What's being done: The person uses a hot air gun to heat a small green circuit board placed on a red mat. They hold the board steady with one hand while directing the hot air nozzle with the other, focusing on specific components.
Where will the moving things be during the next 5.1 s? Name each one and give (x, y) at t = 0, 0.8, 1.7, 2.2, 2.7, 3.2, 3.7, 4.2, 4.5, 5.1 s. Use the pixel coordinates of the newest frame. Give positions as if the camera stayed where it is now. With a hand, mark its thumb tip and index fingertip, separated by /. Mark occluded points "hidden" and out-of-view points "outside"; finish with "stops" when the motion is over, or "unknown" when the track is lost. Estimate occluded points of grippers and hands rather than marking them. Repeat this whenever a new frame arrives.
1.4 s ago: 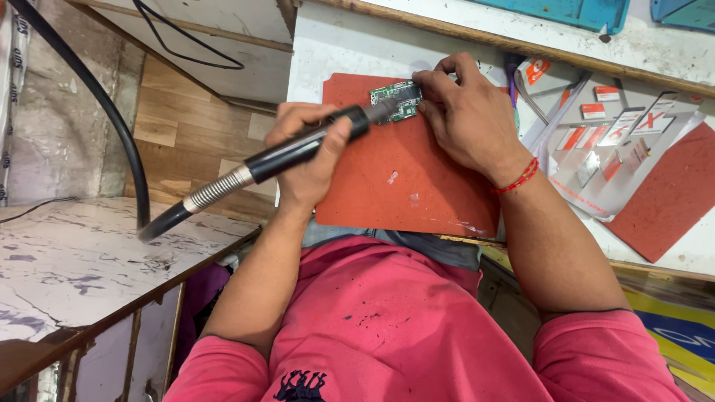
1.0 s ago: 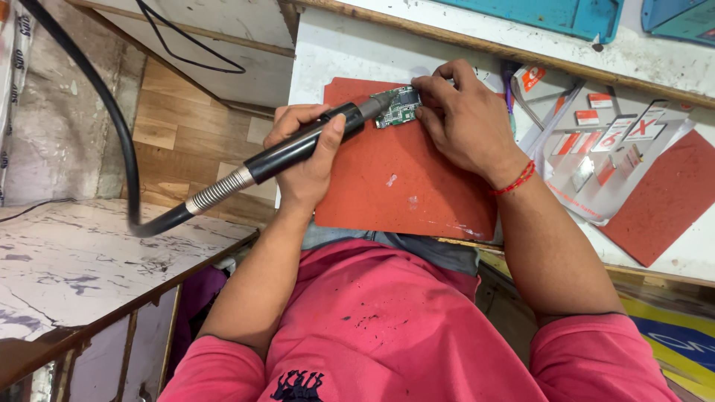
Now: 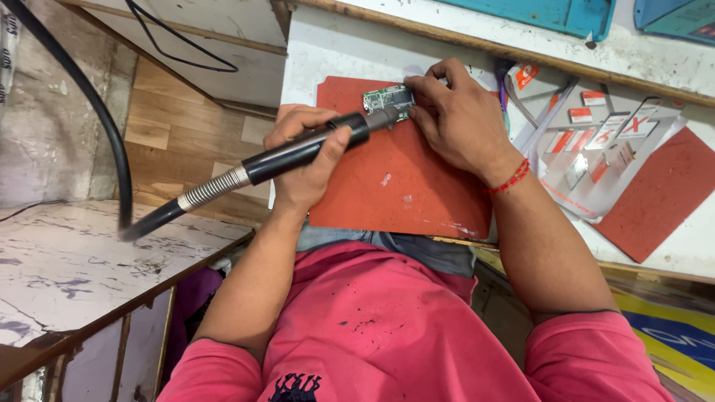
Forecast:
black hot air gun handpiece: (296, 153) (308, 167) (305, 168) (301, 168) (302, 168) (298, 172) (290, 172) (303, 165) (304, 167) (310, 168)
left hand: (347, 134)/(334, 121) (353, 142)/(340, 131) (350, 143)/(339, 131) (345, 143)/(334, 133) (346, 143)/(335, 133) (343, 150)/(334, 139) (333, 147)/(327, 139) (347, 144)/(338, 135) (347, 144)/(337, 134) (356, 155)/(345, 142)
right hand: (413, 110)/(410, 83) (433, 130)/(433, 100) (424, 133)/(424, 105) (420, 132)/(420, 103) (417, 130)/(415, 100) (419, 131)/(418, 101) (415, 134)/(414, 105) (424, 132)/(424, 102) (418, 130)/(418, 100) (416, 131)/(415, 101)

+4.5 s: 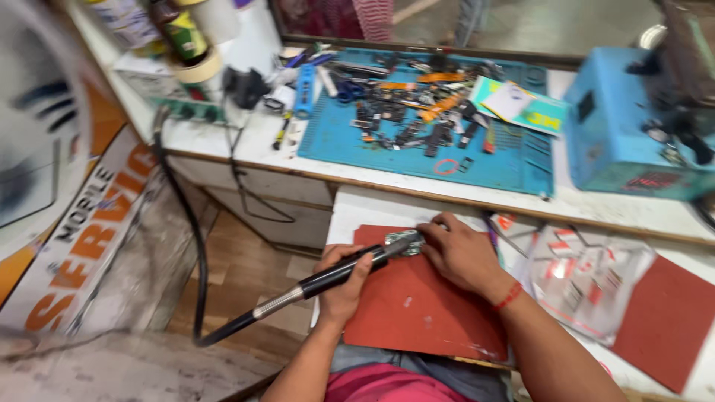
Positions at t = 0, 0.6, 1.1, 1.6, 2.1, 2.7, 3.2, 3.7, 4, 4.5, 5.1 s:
black hot air gun handpiece: (337, 275) (342, 275) (338, 276) (326, 270) (324, 265) (324, 264) (320, 264) (318, 264) (320, 264) (321, 264) (328, 269)
left hand: (370, 257)/(362, 251) (376, 264)/(368, 256) (368, 257)/(361, 252) (356, 251)/(350, 248) (355, 248)/(349, 242) (356, 246)/(350, 240) (348, 241)/(341, 238) (346, 242)/(340, 238) (352, 244)/(346, 241) (351, 245)/(346, 240) (362, 253)/(353, 244)

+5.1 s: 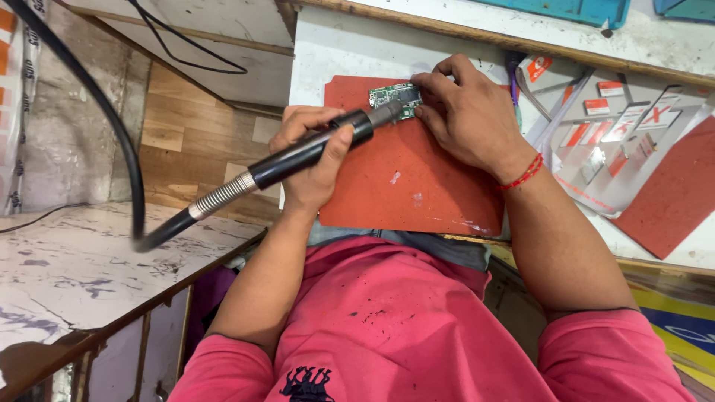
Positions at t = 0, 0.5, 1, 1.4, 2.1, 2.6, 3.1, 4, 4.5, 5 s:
right hand: (419, 112)/(417, 83) (419, 113)/(418, 86) (423, 116)/(421, 88) (424, 119)/(423, 88) (424, 117)/(422, 86) (419, 112)/(418, 84) (420, 113)/(418, 81) (421, 113)/(418, 84) (420, 116)/(416, 82) (392, 135)/(405, 73)

